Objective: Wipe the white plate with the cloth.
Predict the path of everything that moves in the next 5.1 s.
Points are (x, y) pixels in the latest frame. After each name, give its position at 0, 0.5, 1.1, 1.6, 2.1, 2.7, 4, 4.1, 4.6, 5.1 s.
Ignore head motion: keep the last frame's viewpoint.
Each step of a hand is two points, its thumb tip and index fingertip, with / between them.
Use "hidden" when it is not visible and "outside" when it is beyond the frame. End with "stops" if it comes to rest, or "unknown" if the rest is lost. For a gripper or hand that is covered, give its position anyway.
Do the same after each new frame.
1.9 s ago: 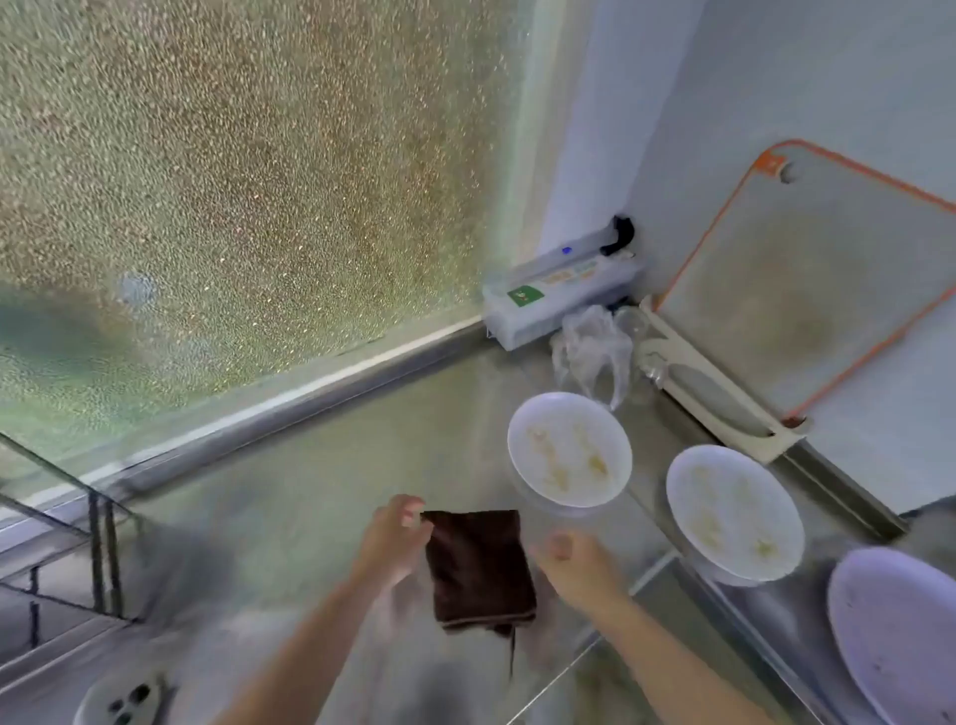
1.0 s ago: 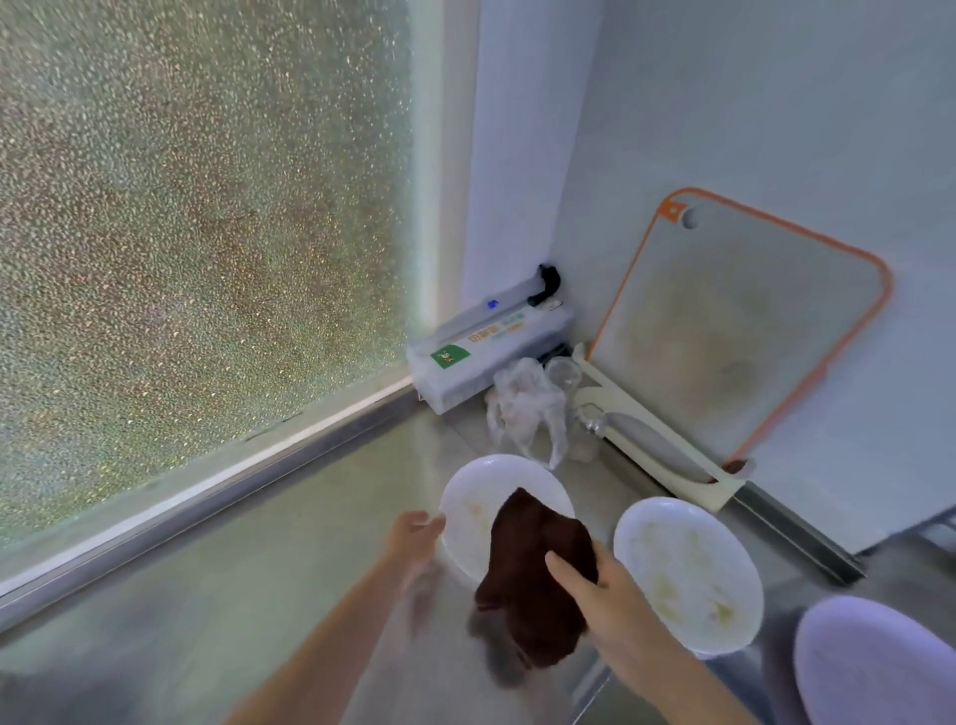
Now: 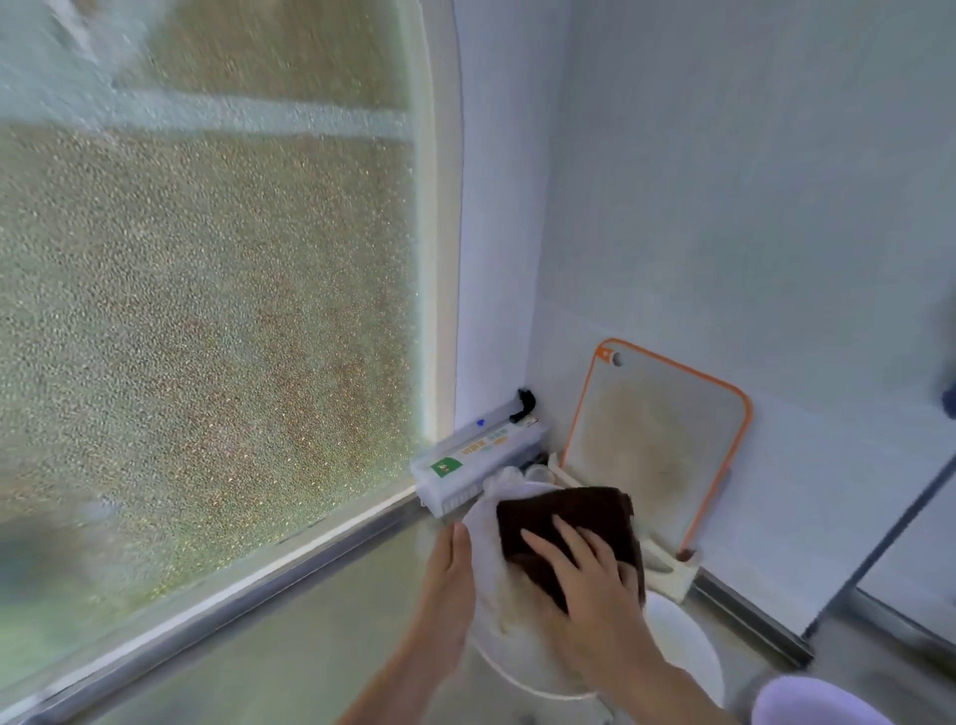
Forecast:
dark brown cloth: (571, 535) (597, 521) (699, 514) (722, 533) (671, 565) (668, 595) (614, 593) (602, 595) (662, 708) outside
white plate: (541, 595) (615, 574) (673, 569) (670, 554) (649, 535) (663, 548) (605, 547) (595, 546) (508, 606) (495, 652)
left hand: (464, 522)/(488, 535) (504, 496)/(539, 487) (575, 466)/(610, 461) (576, 460)/(601, 466) (549, 443)/(577, 452) (556, 455)/(582, 464) (515, 479)/(541, 479) (515, 487)/(535, 481) (468, 562)/(473, 560) (448, 636)/(452, 629)
right hand: (539, 585)/(519, 534) (528, 608)/(522, 537) (655, 500)/(639, 473) (676, 505)/(655, 478) (652, 651)/(610, 617) (655, 655)/(613, 641) (583, 672)/(538, 603) (570, 665)/(530, 607) (670, 655)/(632, 644) (724, 720)/(706, 719)

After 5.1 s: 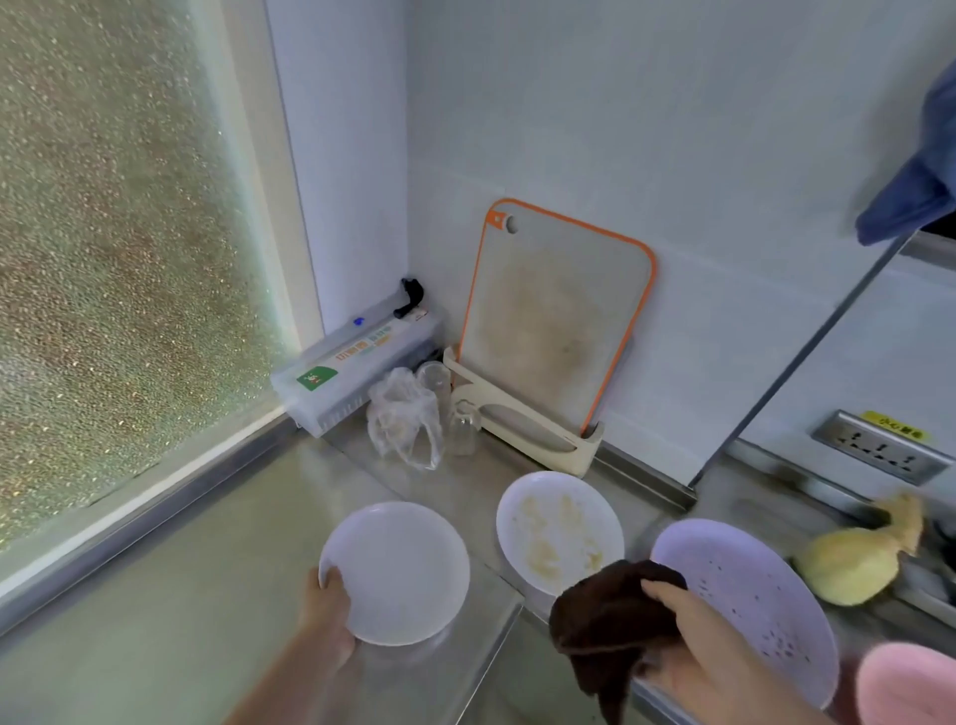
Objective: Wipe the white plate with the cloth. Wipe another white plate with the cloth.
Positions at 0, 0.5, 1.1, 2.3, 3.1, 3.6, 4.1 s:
dark brown cloth: (608, 625) (649, 590) (761, 612) (583, 403) (632, 429) (666, 532) (666, 485)
white plate: (560, 534) (560, 534) (582, 531) (712, 482) (730, 480) (663, 470) (639, 419)
left hand: (337, 567)/(343, 558) (364, 570)/(323, 564) (522, 556)/(500, 550) (488, 374)/(522, 386) (523, 354)/(557, 367) (490, 386)/(531, 343) (479, 331)/(501, 275)
right hand: (636, 592)/(618, 593) (677, 565)/(642, 575) (779, 589)/(761, 587) (575, 499)/(516, 420) (620, 491)/(529, 437) (695, 603)/(613, 583) (671, 625)/(607, 540)

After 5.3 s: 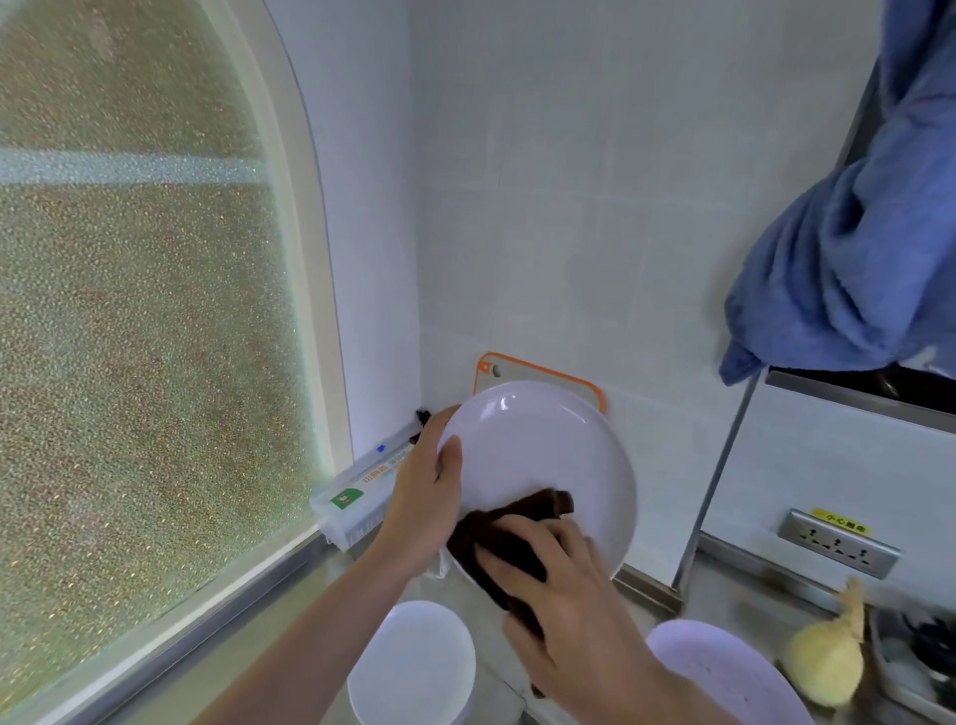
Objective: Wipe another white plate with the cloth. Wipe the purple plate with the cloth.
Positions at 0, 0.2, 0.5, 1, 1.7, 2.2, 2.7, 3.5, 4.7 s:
dark brown cloth: (505, 546) (536, 571) (651, 510) (625, 695) (761, 719) outside outside (738, 647) (628, 424)
white plate: (536, 490) (528, 503) (559, 532) (556, 584) (550, 642) (557, 646) stops
purple plate: (729, 677) (729, 677) (729, 677) (729, 677) (729, 677) (729, 677) (848, 640) (819, 622) (712, 485)
left hand: (452, 438)/(477, 405) (447, 449)/(477, 414) (488, 466)/(510, 439) (499, 565)/(503, 571) (514, 630)/(503, 635) (587, 656)/(569, 622) (663, 700)/(657, 703) (640, 524)/(655, 532) (578, 364)/(617, 377)
right hand: (514, 613)/(471, 549) (566, 626)/(517, 593) (677, 569)/(638, 532) (636, 672)/(594, 660) (757, 691)/(737, 684) outside/(788, 714) outside (711, 717)/(704, 622) (601, 470)/(586, 417)

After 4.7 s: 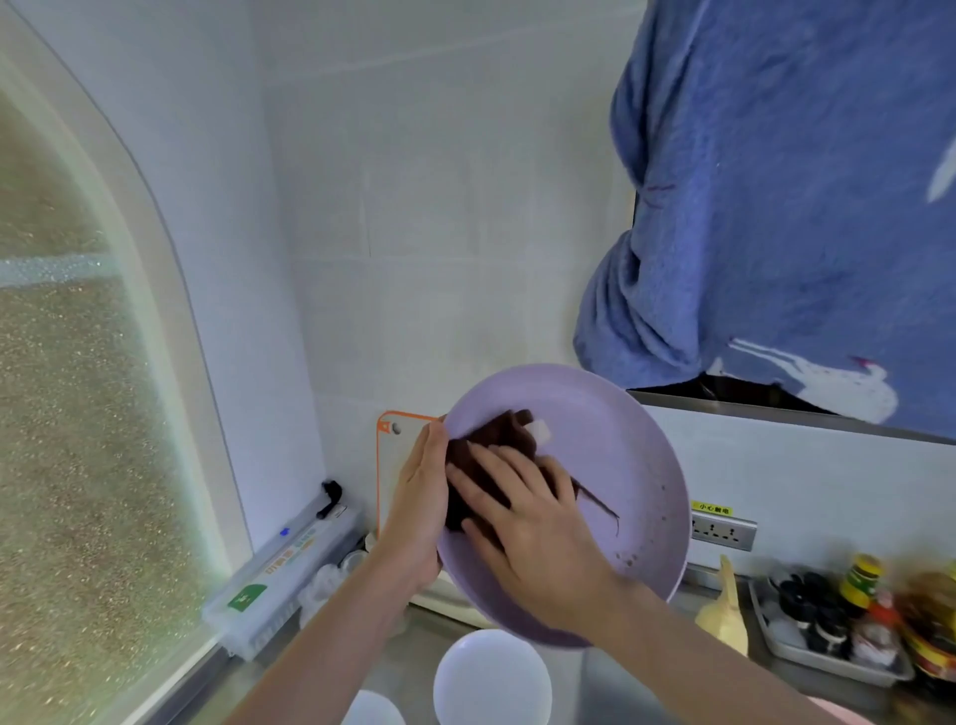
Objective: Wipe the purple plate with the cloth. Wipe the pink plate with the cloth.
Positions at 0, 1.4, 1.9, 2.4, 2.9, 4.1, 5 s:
dark brown cloth: (490, 463) (504, 604) (593, 480) (479, 553) (565, 506) outside outside
purple plate: (562, 504) (536, 516) (515, 518) (530, 515) (503, 519) (652, 724) (652, 716)
left hand: (440, 417)/(479, 422) (430, 433)/(457, 444) (429, 456)/(440, 436) (445, 456)/(451, 468) (429, 472)/(433, 478) (619, 692)/(597, 686) outside
right hand: (472, 511)/(455, 464) (527, 668)/(461, 619) (622, 523)/(581, 517) (491, 593)/(446, 554) (582, 533)/(543, 503) outside/(727, 715) outside

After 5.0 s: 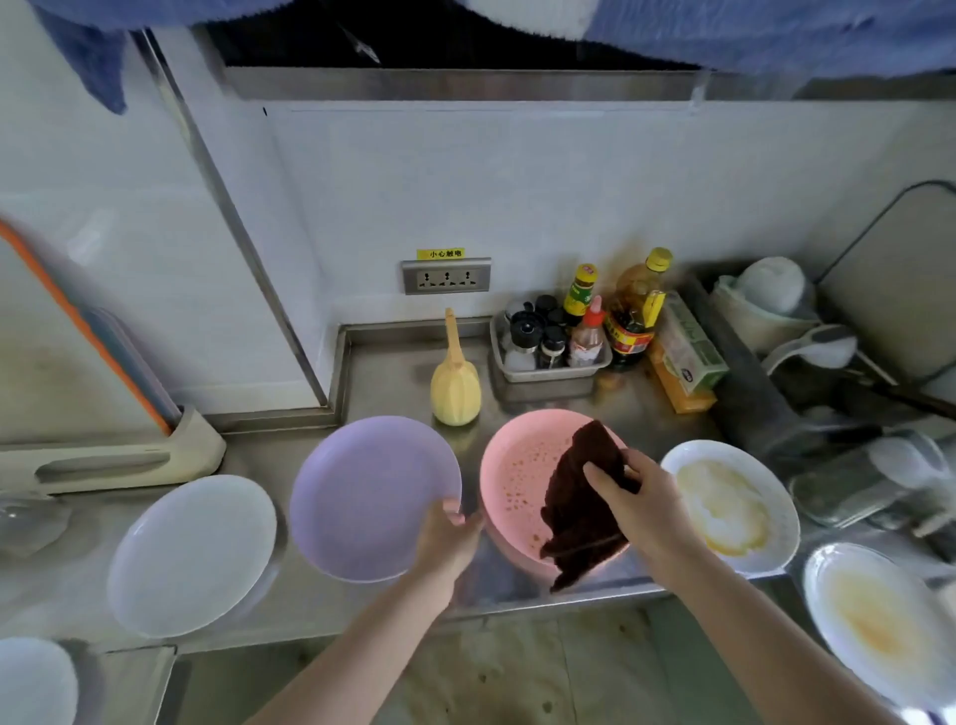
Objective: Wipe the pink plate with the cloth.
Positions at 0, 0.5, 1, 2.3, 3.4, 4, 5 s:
dark brown cloth: (586, 502) (688, 507) (685, 424) (645, 212) (623, 494) (598, 503) (567, 351)
pink plate: (550, 487) (560, 489) (565, 487) (607, 377) (569, 338) (565, 348) (679, 422)
left hand: (485, 509)/(465, 506) (509, 530)/(506, 534) (472, 490)/(480, 484) (325, 288)/(406, 272) (293, 223)/(371, 233) (307, 236)/(378, 247) (441, 201)/(524, 255)
right hand: (584, 464)/(591, 457) (689, 464)/(686, 462) (667, 387)/(682, 357) (546, 209)/(535, 177) (590, 616)/(529, 575) (599, 602)/(521, 546) (560, 459)/(472, 372)

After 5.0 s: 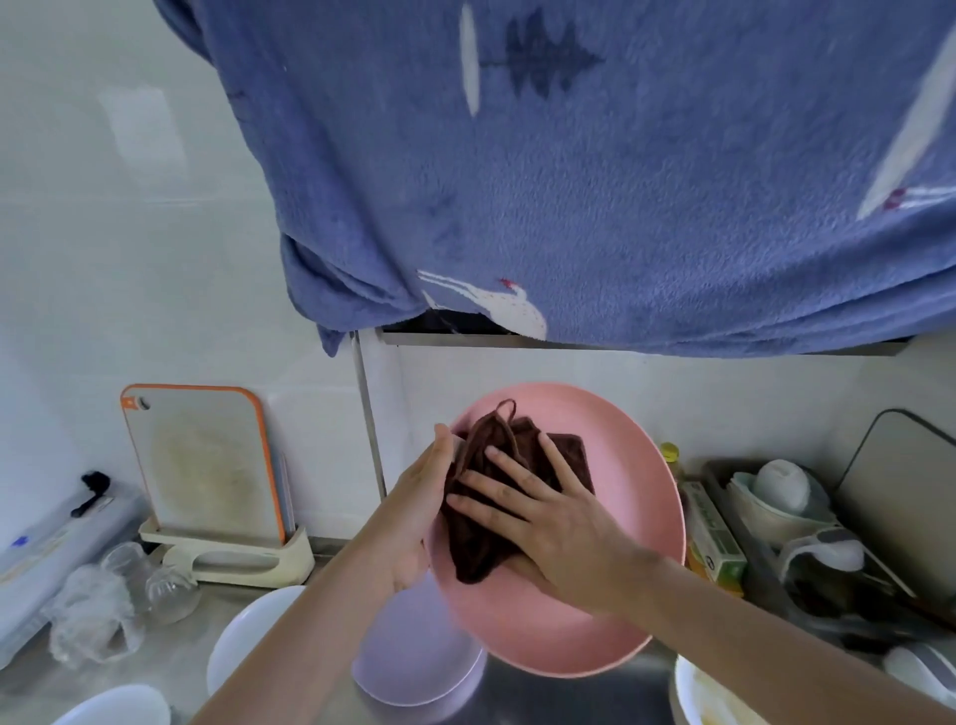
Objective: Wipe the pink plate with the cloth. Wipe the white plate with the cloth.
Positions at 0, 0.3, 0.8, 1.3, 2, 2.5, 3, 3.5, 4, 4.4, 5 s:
dark brown cloth: (505, 486) (551, 441) (526, 584) (634, 662) outside outside outside outside (729, 569) (601, 590) (620, 585)
pink plate: (556, 529) (521, 529) (505, 500) (551, 628) (585, 656) (583, 671) stops
white plate: (717, 700) (717, 700) (717, 700) (717, 700) (717, 700) (717, 700) (770, 705) (757, 659) (673, 578) (631, 563) (666, 545)
left hand: (447, 418)/(491, 439) (430, 458)/(449, 452) (409, 455)/(425, 444) (488, 611)/(496, 602) (549, 645)/(523, 644) (670, 637)/(654, 612) (683, 649)/(680, 642) (672, 620)/(672, 609) (602, 532)/(609, 522) (560, 518)/(569, 498) (562, 485)/(581, 469)
right hand: (499, 545)/(457, 489) (553, 492)/(532, 441) (543, 574)/(534, 601) (633, 610)/(627, 626) outside/(759, 704) outside outside outside (712, 606)/(720, 574) (574, 606)/(559, 559) (607, 618)/(574, 570)

